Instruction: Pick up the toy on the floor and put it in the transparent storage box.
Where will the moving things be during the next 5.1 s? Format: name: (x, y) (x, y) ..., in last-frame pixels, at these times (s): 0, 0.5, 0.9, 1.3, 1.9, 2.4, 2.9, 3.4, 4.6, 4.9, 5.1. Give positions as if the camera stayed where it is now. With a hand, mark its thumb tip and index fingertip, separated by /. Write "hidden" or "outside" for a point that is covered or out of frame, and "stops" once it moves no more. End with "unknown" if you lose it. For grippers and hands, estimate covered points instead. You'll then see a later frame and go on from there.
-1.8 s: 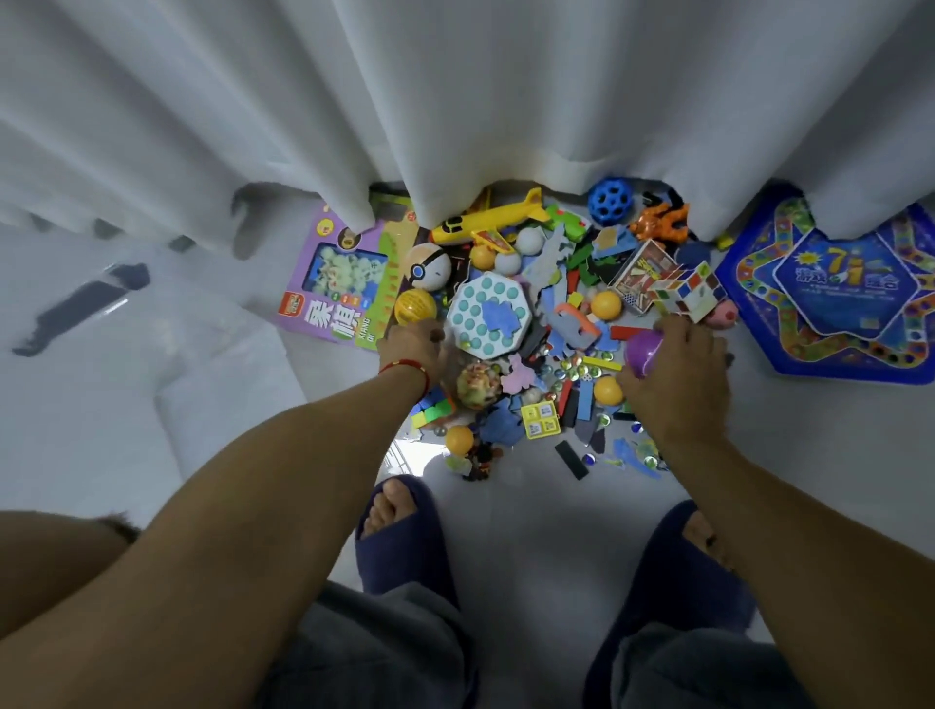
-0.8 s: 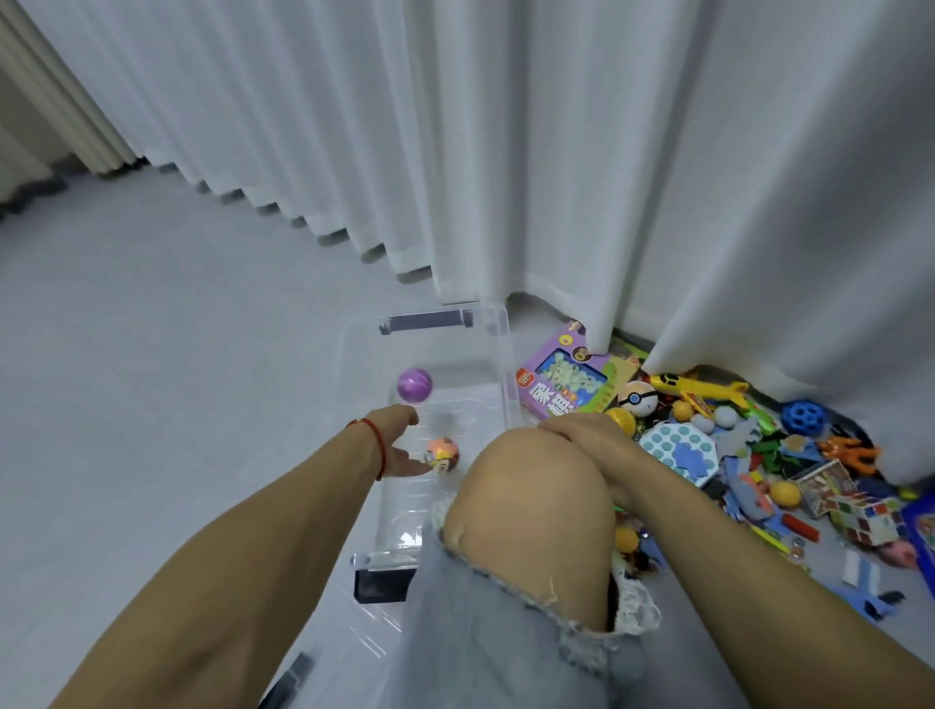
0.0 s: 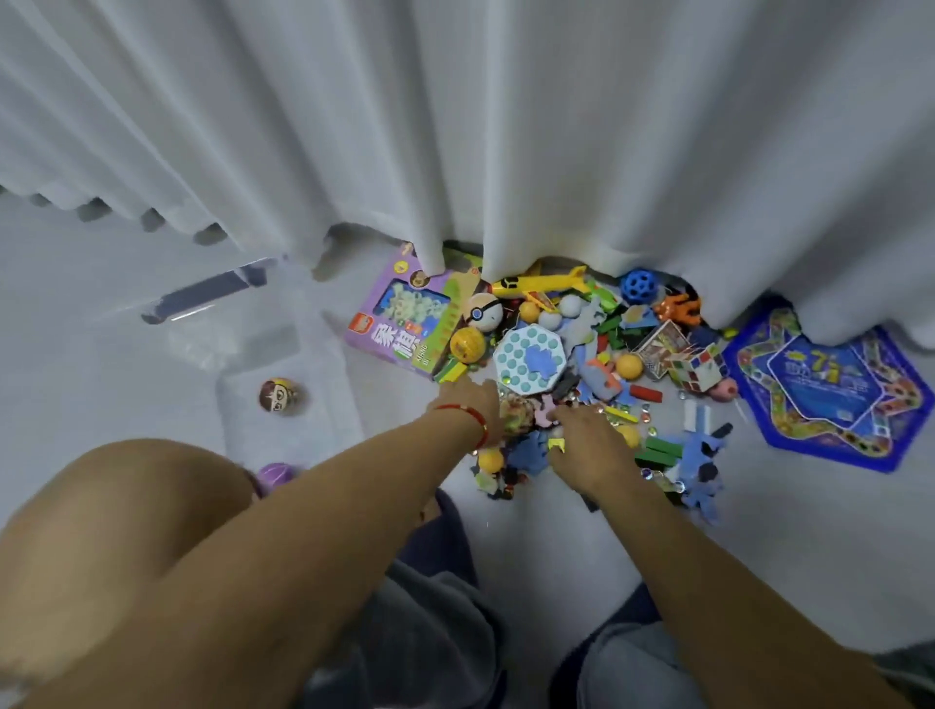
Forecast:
brown patterned ball: (514, 415) (480, 377) (447, 341) (281, 372) (242, 397) (242, 397) (242, 397) hidden hidden hidden hidden
blue and green puzzle cube: hidden (480, 427) (393, 351) (222, 417) (273, 449) (311, 473) stops
yellow ball: (467, 345) (467, 345) (467, 345) (467, 345) (467, 345) (467, 345) (470, 345) (440, 366) (240, 379) stops
left hand: (493, 430)/(482, 401) (486, 440)/(473, 406) (407, 345)/(381, 335) (211, 408)/(207, 431) (267, 385)/(263, 401) (467, 349)/(456, 334) (485, 360)/(468, 328) (455, 366)/(447, 340) (395, 313)/(404, 313) (561, 295)/(560, 287) (625, 361)/(616, 333)
right hand: (553, 444)/(553, 413) (520, 432)/(498, 392) (422, 367)/(447, 321) (229, 364)/(263, 378) (396, 405)/(387, 399) (552, 387)/(547, 377) (546, 360)/(570, 338) (535, 365)/(535, 364) (514, 333)/(513, 344) (746, 347)/(752, 358) (723, 387)/(741, 367)

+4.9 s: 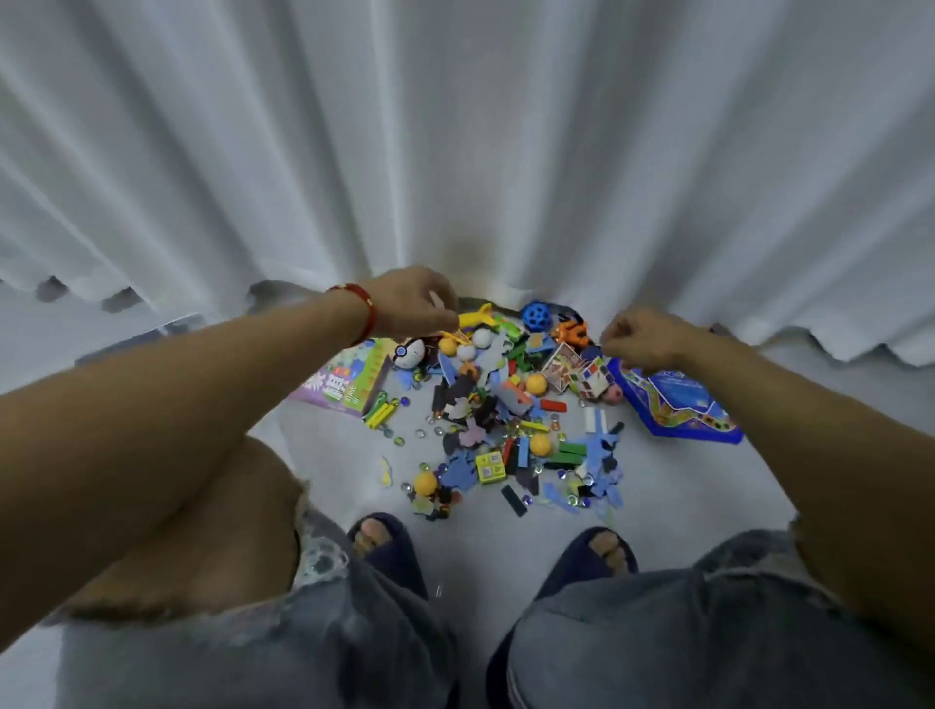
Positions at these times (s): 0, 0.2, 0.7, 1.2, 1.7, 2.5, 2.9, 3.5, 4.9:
white-edged Rubik's cube: (592, 379) (592, 379) (587, 374) (621, 382) (476, 367) (260, 476) stops
brown picture box: (562, 365) (562, 365) (569, 355) (578, 358) (385, 344) (114, 552) stops
yellow toy airplane: (475, 317) (475, 317) (475, 317) (475, 317) (475, 317) (475, 317) (475, 317) (453, 318) hidden
left hand: (460, 320)/(459, 315) (522, 373)/(514, 352) (560, 366)/(556, 357) (561, 364)/(556, 343) (389, 350)/(385, 351) (222, 354)/(228, 356) (385, 373)/(380, 355) (414, 362)/(402, 327) (202, 434)/(195, 417)
right hand: (606, 350)/(612, 358) (603, 387)/(615, 371) (581, 379)/(607, 352) (606, 369)/(643, 361) (477, 335)/(465, 356) (346, 334)/(351, 341) (458, 349)/(464, 334) (468, 349)/(468, 343) (345, 353)/(354, 364)

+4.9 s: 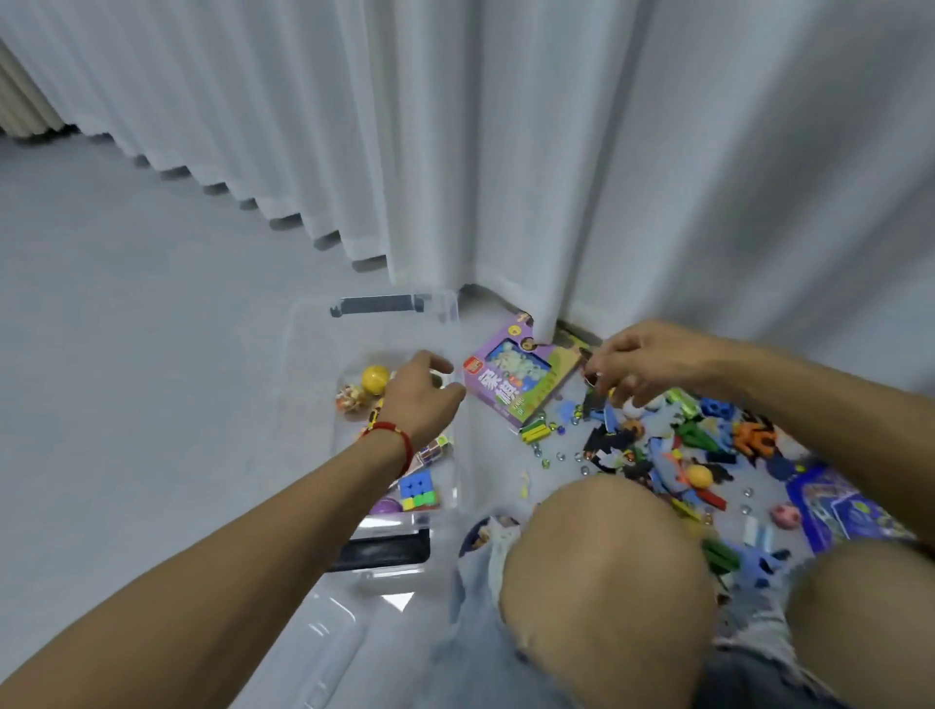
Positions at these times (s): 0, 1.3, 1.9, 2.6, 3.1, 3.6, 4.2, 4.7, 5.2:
small yellow cube: hidden hidden (610, 469) (343, 419) stops
orange ping-pong ball: hidden (686, 529) (584, 431) hidden hidden hidden hidden hidden hidden
orange ping-pong ball: (698, 477) (698, 477) (698, 477) (698, 477) (698, 477) (698, 477) (705, 476) (744, 439) (445, 390)
small pink soccer ball: (786, 516) (786, 516) (786, 516) (786, 516) (786, 516) hidden hidden (753, 469) (476, 410)
gray and orange toy: (668, 471) (668, 471) (668, 471) (668, 471) (668, 471) (670, 468) (675, 468) (647, 415) (345, 391)
left hand: (456, 385)/(451, 370) (593, 489)/(588, 488) (485, 426)/(489, 431) (401, 400)/(404, 393) (659, 479)/(657, 468) (645, 489)/(667, 476) (672, 469)/(685, 454) (679, 423)/(666, 423) (357, 395)/(369, 419)
right hand: (594, 366)/(592, 378) (695, 519)/(709, 512) (595, 415)/(573, 440) (532, 413)/(531, 422) (770, 564)/(772, 566) (764, 499)/(768, 489) (694, 474)/(705, 467) (753, 426)/(724, 439) (437, 382)/(440, 394)

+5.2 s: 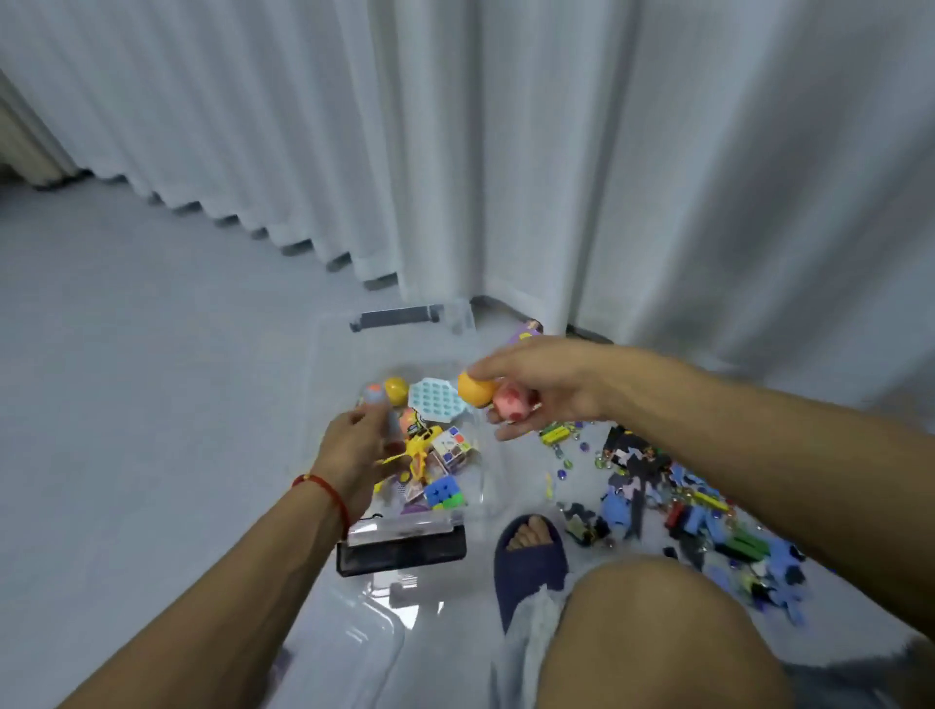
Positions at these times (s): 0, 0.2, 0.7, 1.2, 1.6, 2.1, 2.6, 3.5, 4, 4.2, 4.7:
orange ping-pong ball: (476, 386) (394, 451) hidden hidden hidden hidden hidden hidden hidden hidden hidden
small pink soccer ball: (511, 399) (391, 440) stops
gray and orange toy: (374, 399) (359, 441) (401, 447) stops
bunch of black, pink and blue animal cutouts: hidden hidden (637, 488) (640, 481) (641, 472) (643, 477) (632, 469) (639, 501) (559, 443) (412, 426) (411, 448)
bunch of red, black and blue blocks: (685, 516) (685, 516) (685, 516) (684, 513) (679, 509) (680, 511) (707, 514) (711, 517) hidden hidden hidden
bunch of blue cutouts and blocks: hidden hidden (782, 552) (782, 552) (782, 552) (782, 552) (782, 552) (785, 553) (685, 438) (543, 371) (443, 492)
left hand: (396, 394)/(407, 417) (349, 444)/(353, 444) (547, 447)/(560, 444) (637, 496)/(621, 475) (638, 504)/(628, 464) (641, 494)/(635, 464) (636, 486)/(631, 477) (659, 499)/(665, 507) (592, 451)/(587, 459) (455, 423)/(454, 429) (437, 416)/(421, 403)
right hand: (473, 376)/(473, 389) (420, 404)/(430, 406) (697, 440)/(708, 456) (677, 523)/(703, 502) (660, 507)/(692, 500) (660, 517)/(688, 508) (697, 509)/(712, 504) (767, 544)/(782, 567) (669, 443)/(693, 461) (531, 383)/(544, 385) (551, 371)/(553, 389)

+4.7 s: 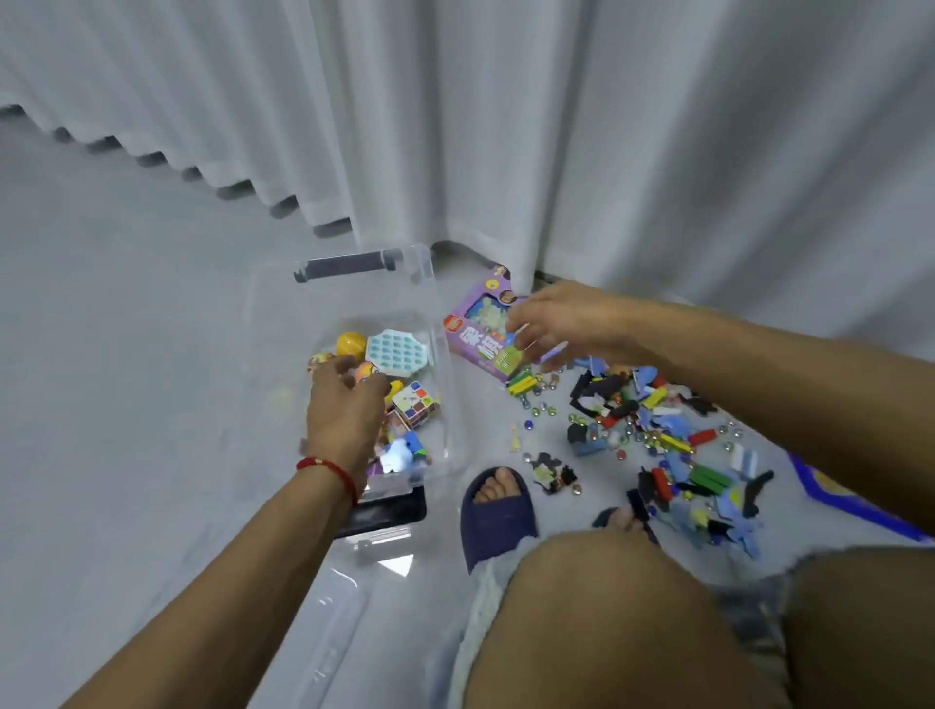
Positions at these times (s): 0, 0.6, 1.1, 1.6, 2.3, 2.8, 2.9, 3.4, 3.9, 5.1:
bunch of black, pink and blue animal cutouts: (364, 408) (366, 432) hidden hidden hidden hidden hidden hidden hidden hidden
bunch of small dark figure cutouts: (551, 472) (562, 474) (559, 474) (559, 475) (590, 451) (369, 426) (317, 440) hidden hidden hidden
black block with small pieces: (638, 506) (638, 506) (638, 506) (638, 506) (635, 511) (488, 384) (436, 377) (315, 418) stops
bunch of yellow and green blocks: (522, 382) (522, 382) (522, 382) (522, 382) (522, 382) (522, 382) (522, 382) (522, 382) (522, 382) (515, 406)
handful of glass marbles: hidden hidden hidden hidden hidden hidden hidden hidden (547, 404) (580, 405)
left hand: (384, 375)/(367, 361) (542, 475)/(559, 446) (549, 473)/(555, 458) (554, 477)/(558, 463) (606, 466)/(592, 449) (382, 414)/(392, 389) (335, 421)/(349, 407) (468, 392)/(458, 356) (543, 428)/(527, 404) (535, 411)/(529, 383)
right hand: (511, 319)/(513, 338) (601, 489)/(592, 463) (566, 480)/(563, 458) (669, 492)/(661, 501) (642, 511)/(652, 501) (483, 372)/(470, 386) (426, 369)/(422, 374) (629, 379)/(626, 391) (599, 457)/(588, 434) (574, 398)/(570, 395)

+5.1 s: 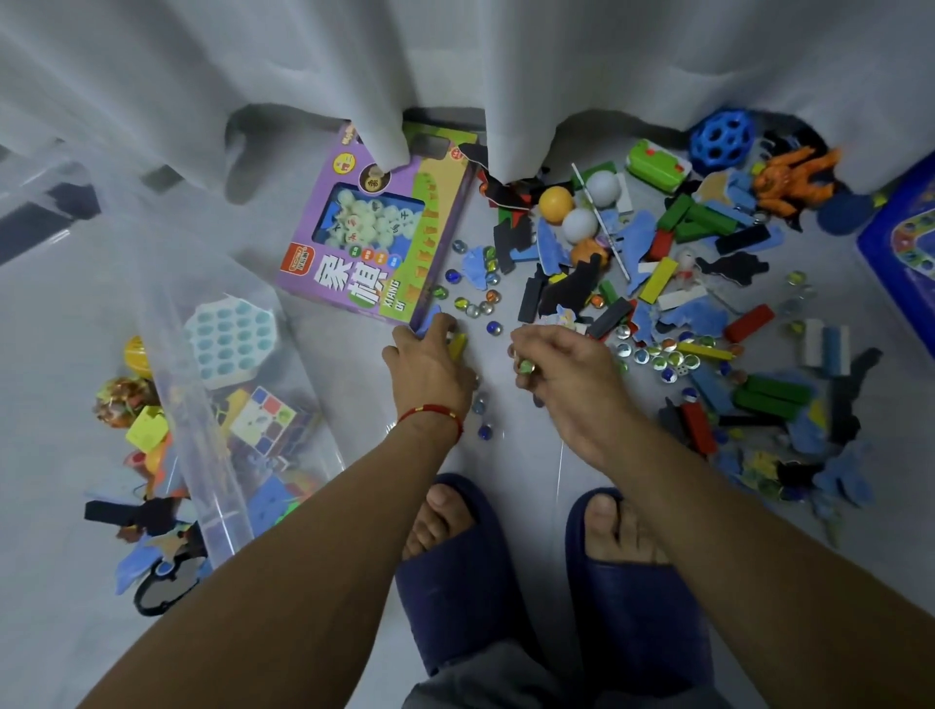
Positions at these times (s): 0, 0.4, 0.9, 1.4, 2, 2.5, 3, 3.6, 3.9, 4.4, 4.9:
bunch of yellow and green blocks: (456, 345) (428, 331) (418, 387) (407, 457) (170, 513) stops
handful of glass marbles: (526, 365) (531, 401) (539, 450) hidden hidden hidden hidden hidden hidden hidden hidden
bunch of black animal cutouts: (567, 289) (567, 289) (567, 289) (567, 289) (567, 289) (567, 289) (567, 289) (572, 286) (569, 291) (550, 275) (281, 359)
yellow block with flat pieces: (657, 279) (657, 279) (657, 279) (657, 279) (657, 279) (657, 279) (657, 279) (662, 276) (650, 298) (658, 299) (523, 308)
left hand: (472, 366)/(451, 322) (448, 334)/(435, 339) (433, 397)/(435, 389) (390, 429)/(384, 470) outside (408, 493)/(415, 462) (582, 366)/(564, 298) (565, 324)/(568, 271) (572, 314)/(569, 291) (575, 294)/(560, 290) (270, 408)/(280, 395)
right hand: (519, 341)/(511, 338) (498, 442)/(520, 449) (529, 414)/(524, 443) (504, 454)/(506, 457) outside (713, 387)/(773, 420) (658, 385)/(683, 324) (639, 325)/(644, 282) (661, 311)/(653, 286) (670, 305)/(663, 287) (528, 301)/(565, 349)

